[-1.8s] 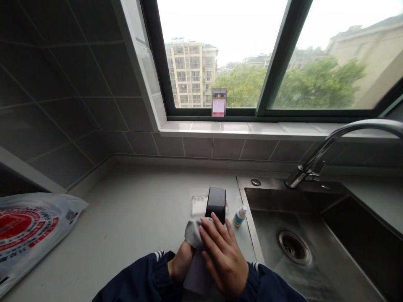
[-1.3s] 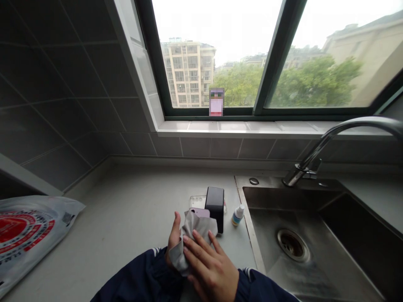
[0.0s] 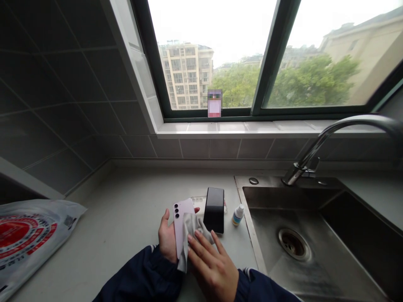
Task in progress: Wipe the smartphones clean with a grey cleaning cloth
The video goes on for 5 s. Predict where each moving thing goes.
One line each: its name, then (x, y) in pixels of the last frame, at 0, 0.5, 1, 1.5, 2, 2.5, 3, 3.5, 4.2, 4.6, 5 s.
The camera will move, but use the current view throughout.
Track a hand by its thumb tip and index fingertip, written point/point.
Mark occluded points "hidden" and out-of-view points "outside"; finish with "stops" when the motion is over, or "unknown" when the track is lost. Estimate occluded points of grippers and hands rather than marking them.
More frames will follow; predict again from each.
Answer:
lilac smartphone: (186, 229) (186, 230) (194, 238) (197, 247) (190, 230) (196, 218) (198, 216) (190, 214) (200, 225) (205, 240) (194, 220)
grey cleaning cloth: (194, 237) (194, 236) (199, 233) (202, 224) (195, 235) (207, 238) (204, 252) (204, 242) (200, 229) (209, 225) (192, 243)
left hand: (172, 209)/(198, 208) (174, 211)/(198, 209) (183, 214)/(206, 213) (189, 220)/(210, 217) (184, 211)/(204, 211) (187, 210)/(193, 204) (182, 212)/(196, 201) (176, 207)/(191, 199) (188, 214)/(210, 212) (193, 225)/(210, 220) (174, 210)/(195, 205)
right hand: (194, 263)/(185, 251) (192, 267)/(185, 247) (185, 288)/(189, 238) (194, 263)/(198, 226) (188, 275)/(185, 245) (209, 248)/(203, 230) (208, 234)/(202, 233) (211, 231)/(206, 232) (196, 264)/(194, 232) (200, 251)/(207, 218) (198, 270)/(185, 261)

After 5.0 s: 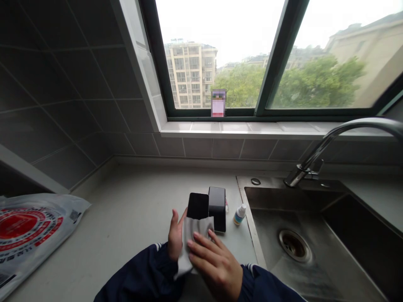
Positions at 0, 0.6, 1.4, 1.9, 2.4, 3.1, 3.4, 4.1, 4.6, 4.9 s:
lilac smartphone: (197, 218) (190, 211) (197, 217) (198, 222) (198, 224) (196, 223) (194, 215) (196, 221) (194, 215) (195, 216)
grey cleaning cloth: (195, 241) (195, 261) (197, 211) (200, 205) (206, 200) (200, 206) (194, 230) (199, 205) (193, 235) (202, 205)
left hand: (178, 208)/(198, 203) (180, 202)/(190, 198) (184, 204)/(204, 204) (181, 206)/(198, 203) (179, 206)/(200, 202) (177, 207)/(194, 202) (173, 207)/(191, 200) stops
right hand: (200, 267)/(187, 257) (208, 272)/(196, 259) (194, 233)/(190, 215) (191, 231)/(192, 202) (193, 224)/(197, 196) (188, 230)/(192, 203) (182, 273)/(182, 234) (187, 227)/(191, 201) (183, 270)/(184, 243) (192, 223)/(196, 199)

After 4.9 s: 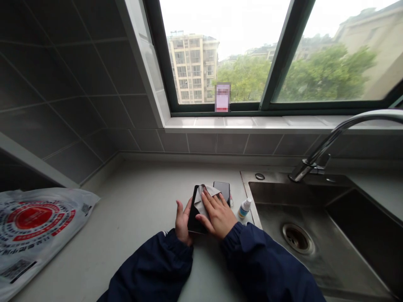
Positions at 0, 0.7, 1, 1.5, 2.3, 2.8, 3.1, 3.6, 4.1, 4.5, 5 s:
lilac smartphone: (200, 210) (201, 211) (200, 209) (199, 207) (197, 201) (199, 198) (199, 196) (202, 199) (202, 199) (203, 199) (207, 188)
grey cleaning cloth: (207, 199) (206, 206) (201, 208) (202, 234) (224, 245) (227, 238) (227, 239) stops
left hand: (180, 200)/(196, 194) (180, 202)/(196, 197) (181, 202)/(197, 195) (182, 199)/(198, 195) (189, 194)/(196, 191) unknown
right hand: (198, 216)/(201, 194) (197, 225)/(198, 202) (191, 225)/(192, 205) (206, 251)/(193, 242) (226, 225)/(229, 233) (223, 223)/(222, 222) (224, 224)/(223, 216) (222, 220)/(222, 208) (221, 216)/(220, 215) (228, 217)/(226, 218) (230, 217)/(228, 218)

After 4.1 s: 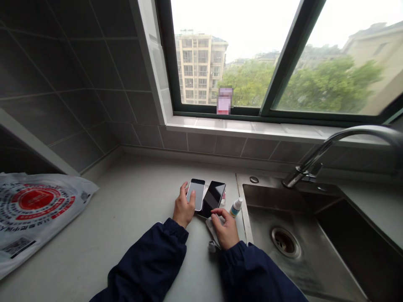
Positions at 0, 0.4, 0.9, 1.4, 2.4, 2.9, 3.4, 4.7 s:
lilac smartphone: (195, 195) (196, 195) (200, 185) stops
black smartphone: (212, 200) (211, 202) (211, 201) (209, 201) (200, 208) (193, 204) (195, 207) (198, 211)
grey cleaning cloth: (213, 236) (215, 235) (215, 236) (216, 238) (213, 246) (212, 243) (214, 232) (212, 231)
left hand: (193, 191)/(187, 182) (194, 193)/(186, 181) (196, 195)/(192, 185) (193, 200)/(191, 188) (189, 195)/(213, 201) (184, 192)/(206, 197) (185, 194)/(209, 201) (189, 195)/(213, 208)
right hand: (213, 214)/(212, 212) (219, 214)/(217, 215) (221, 215)/(218, 216) (220, 215)/(218, 217) (210, 232)/(209, 227) (212, 228)/(207, 223) (220, 218)/(217, 217) (218, 215)/(218, 217)

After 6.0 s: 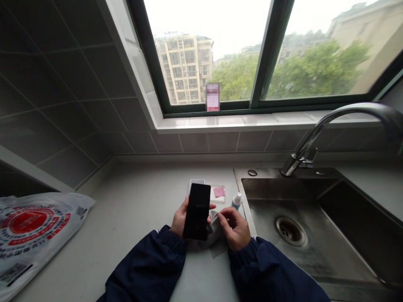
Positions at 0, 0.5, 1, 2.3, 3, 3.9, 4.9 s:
grey cleaning cloth: (214, 233) (213, 249) (210, 197) (195, 209) (192, 216) (194, 213) (202, 211)
left hand: (190, 197)/(215, 207) (186, 197)/(211, 203) (189, 198)/(208, 201) (182, 198)/(203, 194) (181, 198)/(205, 193) stops
right hand: (220, 215)/(220, 217) (215, 219)/(214, 218) (214, 188)/(214, 185) (201, 220)/(194, 202) (195, 230)/(188, 207) (204, 225)/(189, 207) (190, 229)/(194, 198)

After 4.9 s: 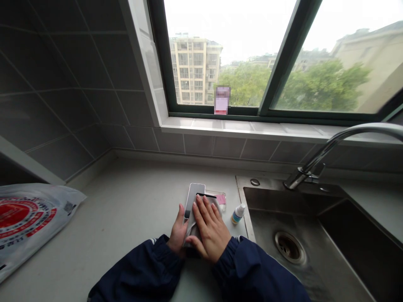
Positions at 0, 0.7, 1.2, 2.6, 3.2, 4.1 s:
black smartphone: (201, 224) (201, 225) (203, 232) (202, 225) stops
grey cleaning cloth: (201, 219) (201, 222) (206, 213) (202, 218) (201, 218) (198, 228)
left hand: (181, 204)/(207, 199) (183, 207)/(204, 201) (186, 206)/(204, 198) (184, 205)/(209, 201) (182, 205)/(206, 199) (196, 209)/(201, 201)
right hand: (187, 239)/(193, 204) (183, 243)/(190, 208) (192, 227)/(198, 198) (185, 241)/(189, 208) (191, 232)/(197, 203) (199, 235)/(194, 214)

